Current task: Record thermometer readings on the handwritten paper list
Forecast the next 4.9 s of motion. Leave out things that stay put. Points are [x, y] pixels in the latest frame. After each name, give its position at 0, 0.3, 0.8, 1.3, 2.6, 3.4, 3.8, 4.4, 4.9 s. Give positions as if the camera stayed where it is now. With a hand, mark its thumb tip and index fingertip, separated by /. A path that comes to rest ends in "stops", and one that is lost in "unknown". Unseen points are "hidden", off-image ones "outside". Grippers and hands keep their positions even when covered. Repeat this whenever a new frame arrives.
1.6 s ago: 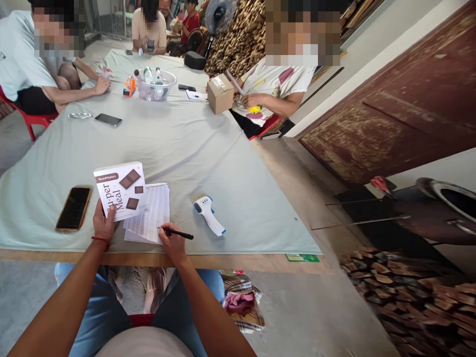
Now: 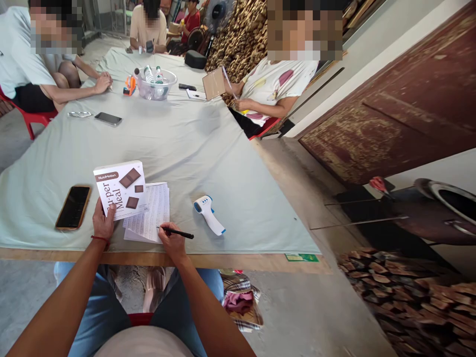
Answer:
black pen: [176, 232] [177, 232] [179, 232] [178, 232] [186, 225] [176, 214] stops
white and blue infrared thermometer: [208, 213] [208, 213] [208, 213] [208, 213] [208, 213] [198, 210] [139, 200] [132, 191] [133, 188]
right hand: [162, 228]/[159, 229] [162, 229]/[160, 230] [163, 228]/[161, 229] [163, 229]/[161, 230] [187, 226]/[184, 223] [188, 218]/[191, 214] [135, 212]/[137, 215] [128, 201]/[128, 203] [125, 199]/[126, 195]

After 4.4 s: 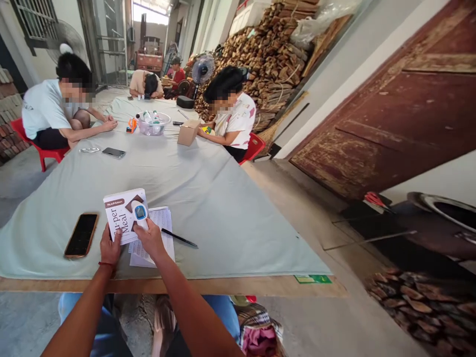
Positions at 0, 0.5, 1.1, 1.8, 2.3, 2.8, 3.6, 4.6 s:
black pen: [179, 238] [179, 238] [179, 238] [179, 238] [182, 237] [202, 226] [190, 257] [191, 257]
white and blue infrared thermometer: [141, 215] [141, 213] [179, 228] [220, 233] [219, 239] stops
right hand: [136, 225]/[136, 227] [134, 223]/[134, 220] [169, 238]/[166, 235] [216, 243]/[220, 235] [201, 239]/[200, 234] [193, 240]/[193, 242] [177, 253]/[176, 255] [178, 254]/[177, 257]

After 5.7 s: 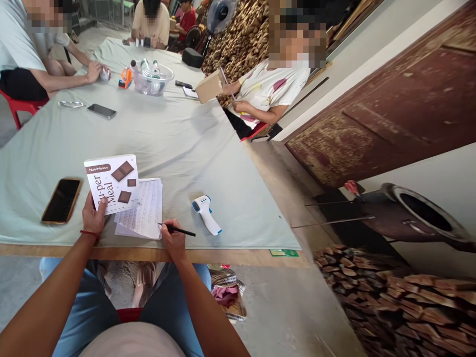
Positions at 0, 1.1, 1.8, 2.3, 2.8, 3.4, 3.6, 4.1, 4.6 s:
black pen: [178, 229] [180, 229] [172, 218] stops
white and blue infrared thermometer: [205, 213] [205, 213] [198, 211] [132, 212] [130, 211] [129, 210] [146, 212] [206, 212] [201, 209]
right hand: [165, 226]/[163, 229] [177, 220]/[172, 210] [194, 217]/[196, 214] [128, 222]/[130, 227] [126, 219]/[128, 225] [126, 221]/[127, 224] [142, 222]/[142, 225] [197, 218]/[196, 217] [198, 215]/[202, 207]

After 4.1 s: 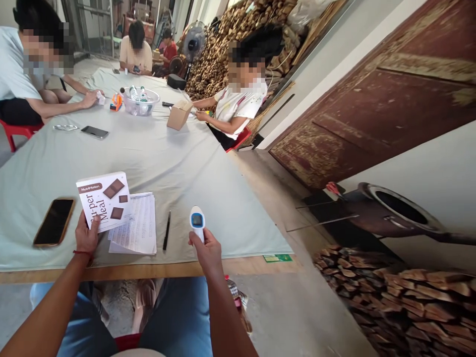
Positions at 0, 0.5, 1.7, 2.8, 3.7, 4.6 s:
black pen: [167, 232] [167, 232] [178, 233] [161, 246] stops
right hand: [190, 231]/[190, 230] [192, 228]/[196, 219] [165, 242]/[169, 244] [149, 242]/[149, 246] stops

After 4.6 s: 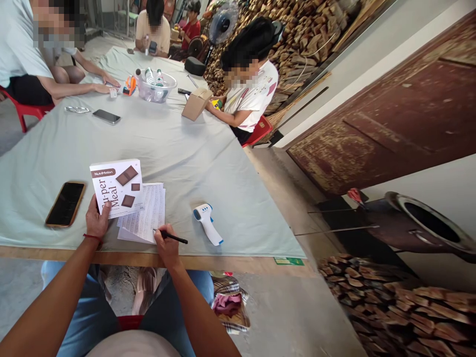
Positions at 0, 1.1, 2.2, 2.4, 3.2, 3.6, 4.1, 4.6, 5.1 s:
white and blue infrared thermometer: [207, 223] [207, 223] [153, 221] [132, 214] [131, 215] [130, 215] [155, 215] [210, 223] [204, 216]
right hand: [158, 231]/[159, 235] [181, 224]/[176, 219] [150, 230]/[150, 230] [128, 225]/[131, 232] [126, 223]/[129, 230] [126, 223]/[128, 229] [149, 223]/[150, 229] [201, 227]/[199, 227] [201, 224]/[209, 218]

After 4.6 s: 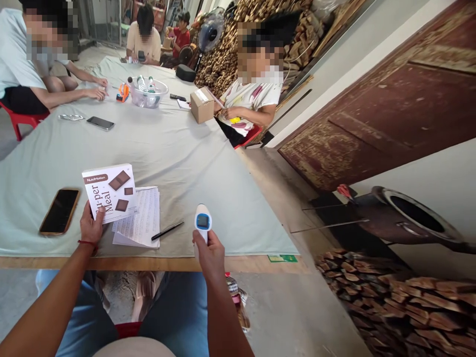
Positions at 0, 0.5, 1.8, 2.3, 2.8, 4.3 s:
right hand: [194, 229]/[193, 229] [196, 226]/[204, 220] [160, 234]/[160, 237] stops

